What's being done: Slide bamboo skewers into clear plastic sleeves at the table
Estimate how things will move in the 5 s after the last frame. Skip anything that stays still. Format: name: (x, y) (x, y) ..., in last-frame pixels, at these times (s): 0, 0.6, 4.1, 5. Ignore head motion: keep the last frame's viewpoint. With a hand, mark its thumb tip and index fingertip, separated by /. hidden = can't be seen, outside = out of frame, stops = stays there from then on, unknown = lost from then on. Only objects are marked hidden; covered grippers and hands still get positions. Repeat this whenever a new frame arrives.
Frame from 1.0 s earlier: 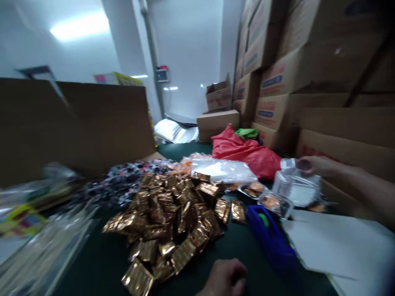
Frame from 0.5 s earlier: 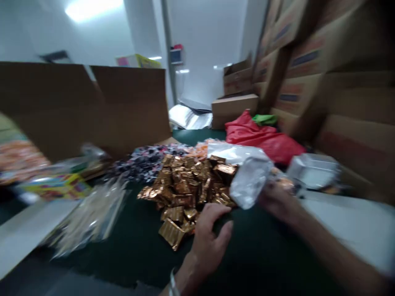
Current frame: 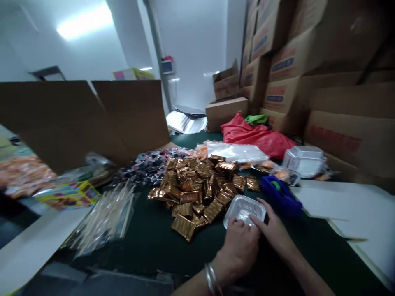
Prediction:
foil tray: (244, 213) (239, 218) (200, 209) (197, 236)
clear sachet with dark round filling: hidden hidden (167, 201) (203, 241)
left hand: (251, 235)/(252, 233) (255, 252)/(252, 249) (169, 203)/(173, 203) (163, 209)/(167, 208)
right hand: (252, 213)/(255, 199) (245, 217)/(241, 209) (198, 206)/(196, 206) (202, 226)/(199, 217)

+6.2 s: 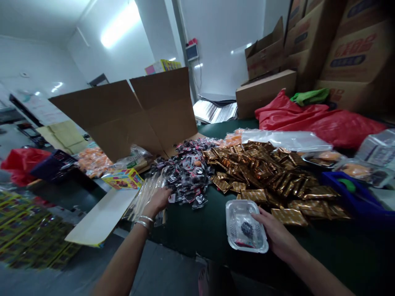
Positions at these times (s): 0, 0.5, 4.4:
foil tray: (246, 225) (241, 229) outside
red and black sachet: (171, 197) (235, 228) hidden
left hand: (168, 198)/(172, 197) (217, 206)/(220, 205) unknown
right hand: (247, 214)/(244, 207) (251, 219)/(243, 209) outside

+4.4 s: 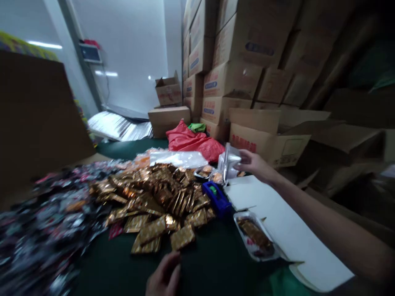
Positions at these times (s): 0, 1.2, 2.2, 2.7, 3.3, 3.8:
foil tray: (231, 163) hidden outside outside (156, 295) (188, 287)
clear sachet with dark round filling: hidden (59, 275) outside (157, 291) stops
red and black sachet: hidden hidden hidden hidden (69, 268) (189, 292)

